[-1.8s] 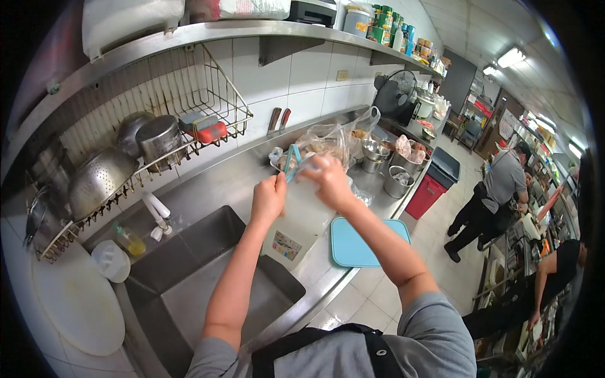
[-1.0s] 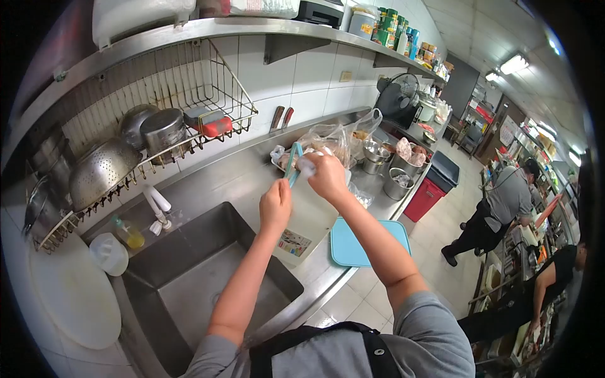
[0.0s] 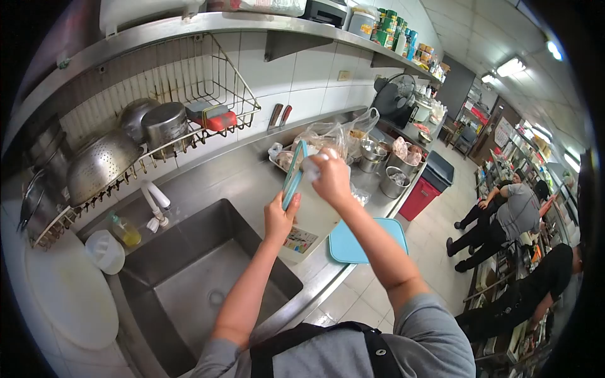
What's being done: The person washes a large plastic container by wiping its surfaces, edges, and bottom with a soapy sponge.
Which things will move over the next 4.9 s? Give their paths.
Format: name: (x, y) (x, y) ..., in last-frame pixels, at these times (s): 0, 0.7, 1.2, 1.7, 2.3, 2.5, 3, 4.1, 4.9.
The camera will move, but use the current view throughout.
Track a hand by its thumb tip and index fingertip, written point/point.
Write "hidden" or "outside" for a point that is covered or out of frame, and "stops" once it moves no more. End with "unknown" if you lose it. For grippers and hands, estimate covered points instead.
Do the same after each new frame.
large clear plastic container with blue rim: (310, 210) (309, 214) (314, 202) (310, 202) (314, 207) (310, 204) (309, 206) (313, 207) (302, 199)
soapy sponge: (310, 169) (301, 185) (331, 154) (319, 172) (327, 191) (315, 180) (326, 189) (315, 180) (346, 191)
left hand: (300, 193)/(293, 202) (295, 194)/(290, 201) (294, 179)/(287, 191) (295, 176)/(283, 191) (298, 180)/(283, 199) (292, 175)/(279, 194) (294, 177)/(279, 194) (300, 184)/(287, 198) (313, 231)/(320, 221)
right hand: (313, 176)/(308, 164) (303, 185)/(301, 175) (329, 158)/(330, 151) (325, 178)/(323, 167) (327, 187)/(332, 181) (315, 179)/(317, 173) (327, 188)/(329, 183) (316, 182)/(316, 170) (343, 190)/(346, 179)

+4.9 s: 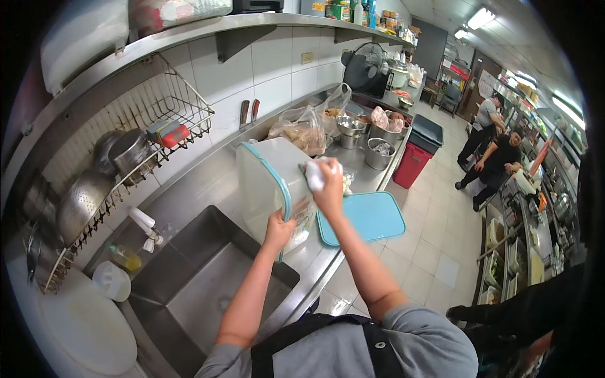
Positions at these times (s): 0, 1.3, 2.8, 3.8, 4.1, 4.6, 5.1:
soapy sponge: (313, 175) (312, 175) (280, 192) (291, 142) (287, 146) (270, 167) (282, 149)
left hand: (292, 221)/(297, 210) (287, 220)/(292, 211) (270, 217)/(267, 206) (251, 181)/(245, 198) (247, 180)/(244, 196) (244, 177)/(245, 189) (244, 179)/(244, 191)
right hand: (311, 174)/(310, 163) (314, 176)/(316, 165) (283, 191)/(279, 182) (295, 143)/(294, 133) (288, 148)/(295, 134) (266, 168)/(270, 157) (276, 149)/(283, 138)

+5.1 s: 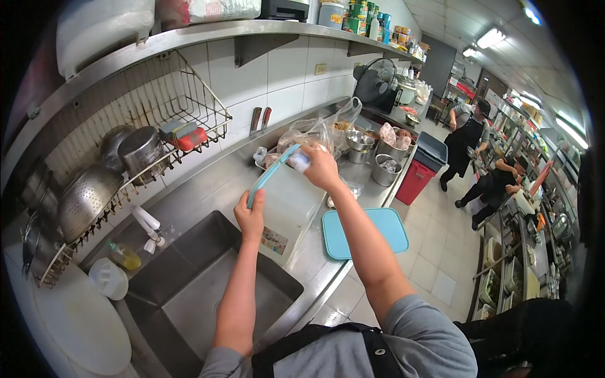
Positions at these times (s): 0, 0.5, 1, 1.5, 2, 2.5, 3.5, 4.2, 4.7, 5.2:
large clear plastic container with blue rim: (287, 202) (288, 206) (290, 204) (288, 204) (289, 204) (288, 204) (287, 209) (286, 209) (287, 210) (286, 215)
soapy sponge: (299, 162) (298, 161) (299, 161) (298, 160) (298, 161) (298, 162) (284, 181) (283, 181) (281, 184) (283, 198)
right hand: (293, 162)/(300, 151) (292, 162)/(301, 152) (293, 160)/(301, 147) (293, 161)/(301, 149) (293, 160)/(300, 151) (294, 161)/(299, 149) (277, 182)/(281, 170) (276, 181)/(279, 169) (275, 185)/(276, 174) (275, 201)/(279, 189)

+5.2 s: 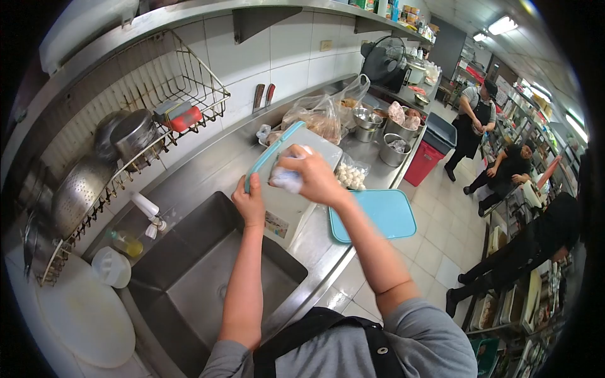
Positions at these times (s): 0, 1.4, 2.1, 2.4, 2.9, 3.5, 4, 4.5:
large clear plastic container with blue rim: (289, 198) (293, 190) stops
soapy sponge: (285, 180) (294, 163) (303, 128) (305, 133) (292, 136) (291, 141) (296, 140) (296, 141)
left hand: (252, 173)/(252, 178) (262, 179)/(260, 188) (267, 186)/(264, 194) (276, 185)/(269, 198) (272, 186)/(266, 196) stops
right hand: (277, 183)/(281, 170) (289, 167)/(288, 159) (295, 127)/(301, 120) (298, 133)/(303, 125) (286, 139)/(285, 128) (290, 141)/(291, 130) (296, 139)/(300, 129) (297, 143)/(299, 129)

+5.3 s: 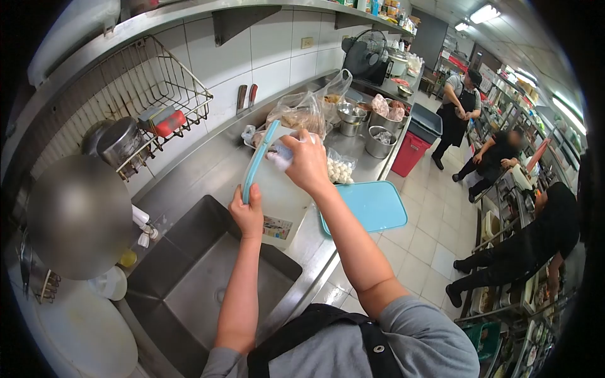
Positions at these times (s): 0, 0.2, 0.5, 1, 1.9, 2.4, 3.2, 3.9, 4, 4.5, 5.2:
large clear plastic container with blue rim: (283, 191) (283, 191) (285, 196) (283, 201) (288, 209) (285, 208) (285, 202) (290, 195) stops
soapy sponge: (279, 156) (281, 151) (268, 168) (257, 167) (262, 172) (267, 142) (261, 146) (273, 143) (261, 159) (260, 163) (282, 140)
left hand: (253, 184)/(250, 193) (254, 185)/(250, 193) (262, 186)/(257, 193) (262, 191)/(257, 196) (268, 183)/(258, 198) (269, 190)/(258, 203) (265, 179)/(256, 191) (265, 178)/(256, 190) (264, 175)/(255, 187) (263, 179)/(254, 190) (260, 189)/(253, 199)
right hand: (275, 156)/(283, 141) (276, 151)/(283, 139) (258, 170)/(259, 158) (255, 169)/(256, 157) (260, 167)/(264, 158) (263, 143)/(271, 130) (259, 154)/(253, 151) (270, 149)/(264, 147) (262, 162)/(255, 160) (257, 168)/(249, 164) (272, 151)/(267, 148)

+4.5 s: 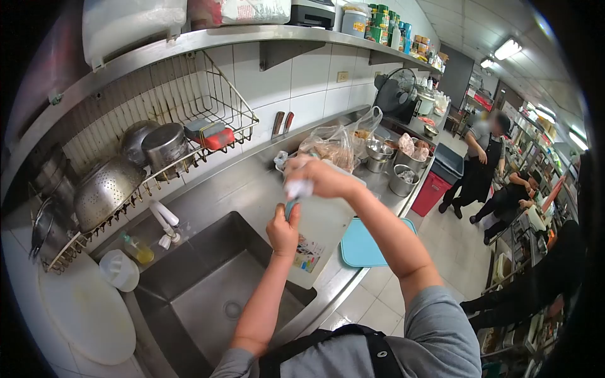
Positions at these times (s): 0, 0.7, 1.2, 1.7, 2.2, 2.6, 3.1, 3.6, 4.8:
soapy sponge: (299, 188) (319, 170) (302, 185) (314, 171) (309, 188) (313, 191) (315, 220) (316, 210) (321, 172)
left hand: (298, 203)/(288, 212) (294, 211)/(285, 220) (295, 214)/(286, 221) (291, 216)/(283, 224) (295, 216)/(286, 223) (305, 224)/(293, 228) (292, 219)/(284, 229) (295, 217)/(286, 226) (294, 224)/(281, 236)
right hand: (295, 192)/(288, 188) (309, 179)/(304, 175) (302, 189)/(294, 186) (310, 181)/(303, 177) (302, 194)/(299, 185) (304, 194)/(309, 183) (309, 218)/(314, 206) (313, 211)/(321, 201) (315, 170)/(318, 160)

